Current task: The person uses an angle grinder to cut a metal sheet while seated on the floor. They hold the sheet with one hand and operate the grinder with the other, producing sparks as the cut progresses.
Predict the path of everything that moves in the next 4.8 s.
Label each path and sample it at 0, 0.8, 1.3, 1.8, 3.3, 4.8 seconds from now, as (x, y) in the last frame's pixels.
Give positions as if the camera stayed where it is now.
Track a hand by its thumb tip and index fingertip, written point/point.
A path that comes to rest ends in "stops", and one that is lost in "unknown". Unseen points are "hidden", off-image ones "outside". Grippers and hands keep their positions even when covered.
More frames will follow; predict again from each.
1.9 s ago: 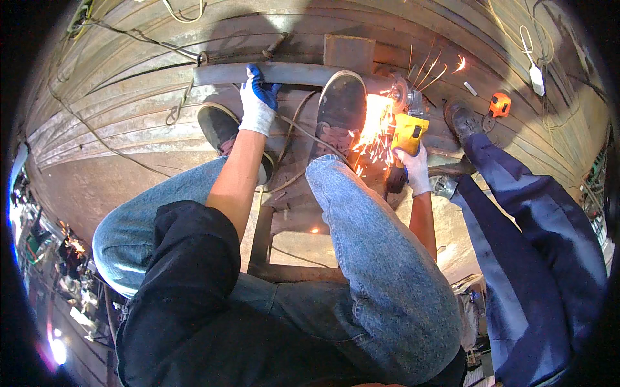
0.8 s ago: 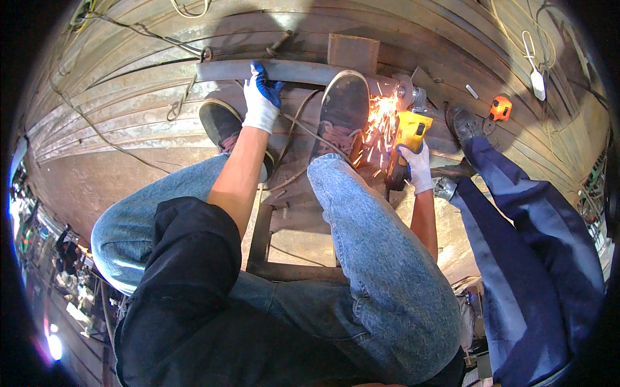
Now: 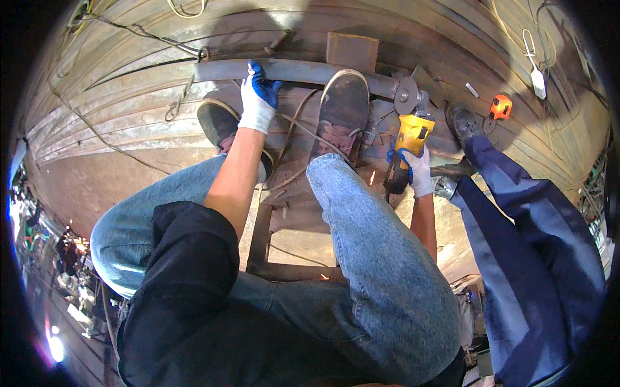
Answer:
yellow angle grinder: (412, 135) (407, 139) (408, 135) (407, 121) (408, 113) (408, 110)
long gray metal strip: (293, 72) (279, 68) (280, 65) (278, 60) (267, 51) (268, 51)
left hand: (250, 61)/(256, 59) (248, 59)/(256, 36) (308, 62)/(311, 39) (310, 44)/(301, 36) (293, 61)/(304, 37) (301, 50)/(300, 33)
right hand: (400, 152)/(403, 138) (391, 153)/(398, 139) (392, 147)/(399, 133) (392, 134)/(398, 121) (396, 127)/(399, 116) (396, 121)/(401, 109)

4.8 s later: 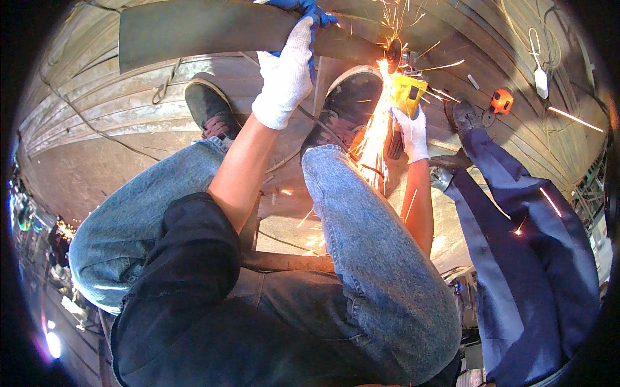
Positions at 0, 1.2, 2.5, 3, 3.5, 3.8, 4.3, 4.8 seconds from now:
yellow angle grinder: (406, 97) (414, 109) (404, 108) (402, 102) stops
long gray metal strip: (260, 28) (260, 30) (261, 64) (256, 60) (259, 42) (257, 42) (257, 39) (259, 37)
left hand: (295, 27)/(295, 9) (292, 38)/(298, 17) (305, 39)/(312, 35) (331, 36)/(334, 33) (318, 22)/(324, 19) (339, 29)/(347, 28) (349, 26)/(344, 1) (348, 26)/(342, 3)
right hand: (393, 108)/(398, 96) (400, 121)/(405, 109) (389, 120)/(395, 107) (389, 114)/(393, 102) stops

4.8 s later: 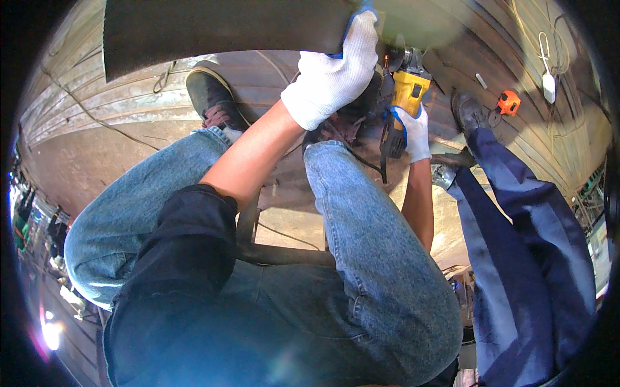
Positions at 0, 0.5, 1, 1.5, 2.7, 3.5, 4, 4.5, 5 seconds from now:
yellow angle grinder: (409, 96) (408, 95) (409, 94) (409, 94) (409, 93) (409, 102) (414, 112) (422, 121) (417, 118)
long gray metal strip: (263, 23) (264, 25) (268, 24) (272, 21) (273, 20) (267, 17) (286, 25) (278, 31) (279, 31)
left hand: (358, 16)/outside (358, 15)/outside (360, 19)/(364, 17) (357, 14)/(355, 2) (362, 13)/(364, 11) (350, 12)/outside outside/(237, 1) (203, 14)/(216, 17) (204, 15)/(220, 14)
right hand: (393, 108)/(398, 95) (393, 104)/(402, 94) (390, 110)/(398, 97) (393, 106)/(400, 94) (391, 106)/(398, 94) (393, 116)/(400, 103) (400, 121)/(403, 109) (411, 133)/(411, 118) (402, 131)/(405, 116)

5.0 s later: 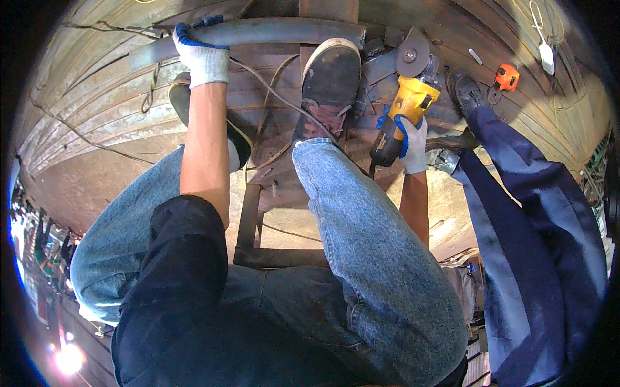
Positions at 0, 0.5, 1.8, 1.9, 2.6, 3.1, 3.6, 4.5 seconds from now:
yellow angle grinder: (411, 103) (406, 96) (408, 86) (407, 87) (399, 83) stops
long gray metal strip: (256, 31) (242, 16) hidden hidden (358, 22) (360, 23) (360, 17) (363, 11)
left hand: (178, 28)/(193, 24) (153, 3)/outside outside outside outside outside outside outside
right hand: (396, 118)/(398, 102) (391, 108)/(395, 94) (396, 99)/(397, 88) (393, 100)/(394, 88) (387, 96)/(388, 86) (386, 94)/(388, 84) stops

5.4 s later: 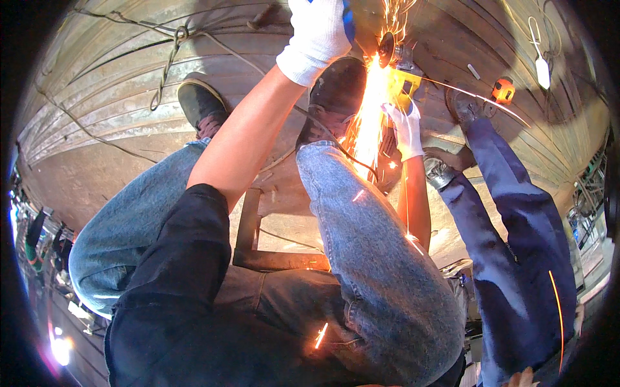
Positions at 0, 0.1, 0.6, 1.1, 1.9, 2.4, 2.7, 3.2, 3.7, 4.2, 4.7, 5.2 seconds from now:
yellow angle grinder: (401, 92) (401, 93) (413, 106) (409, 113) (396, 111) (394, 114) (394, 114) (393, 117) (400, 120) (413, 118) (411, 108) (411, 107)
long gray metal strip: (364, 27) (362, 27) (320, 16) (279, 23) (279, 37) (275, 39) (275, 39) (274, 39) (276, 36) (312, 29) stops
left hand: outside outside outside outside (192, 21)/(217, 9) (192, 30)/(216, 18) (193, 32)/(220, 19) (196, 30)/(222, 18) (201, 20)/(225, 12) outside outside outside
right hand: (384, 104)/(389, 92) (384, 106)/(390, 94) (402, 116)/(403, 105) (397, 125)/(396, 112) (385, 127)/(385, 113) (382, 127)/(386, 114) (381, 129)/(384, 114) (381, 131)/(383, 119) (387, 136)/(390, 121) (402, 135)/(402, 120) (403, 128)/(402, 108) (402, 128)/(402, 108)

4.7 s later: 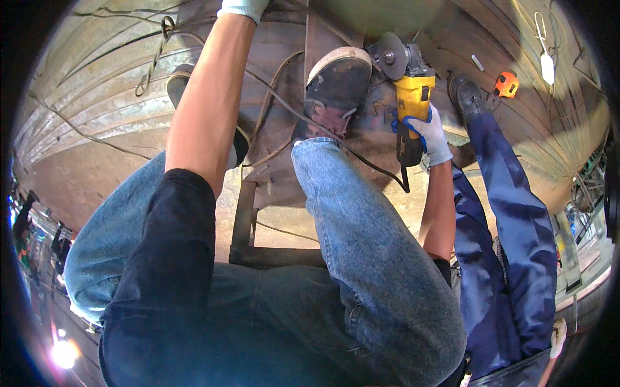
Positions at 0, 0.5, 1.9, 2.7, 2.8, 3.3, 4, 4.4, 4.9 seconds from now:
yellow angle grinder: (413, 99) (413, 98) (414, 92) (427, 125) (419, 123) (438, 95) (447, 108) (438, 102) (412, 84)
long gray metal strip: (310, 12) (307, 11) (301, 9) (278, 9) (279, 14) (270, 15) (283, 26) (276, 29) (280, 35)
left hand: outside outside outside outside outside outside (227, 14)/(244, 4) (206, 14)/(237, 7) (201, 26)/(241, 18)
right hand: (404, 120)/(403, 98) (403, 120)/(403, 98) (394, 109)/(397, 89) (415, 140)/(416, 124) (407, 138)/(409, 122) (431, 99)/(428, 84) (476, 122)/(451, 92) (465, 116)/(429, 88) (431, 91)/(396, 71)

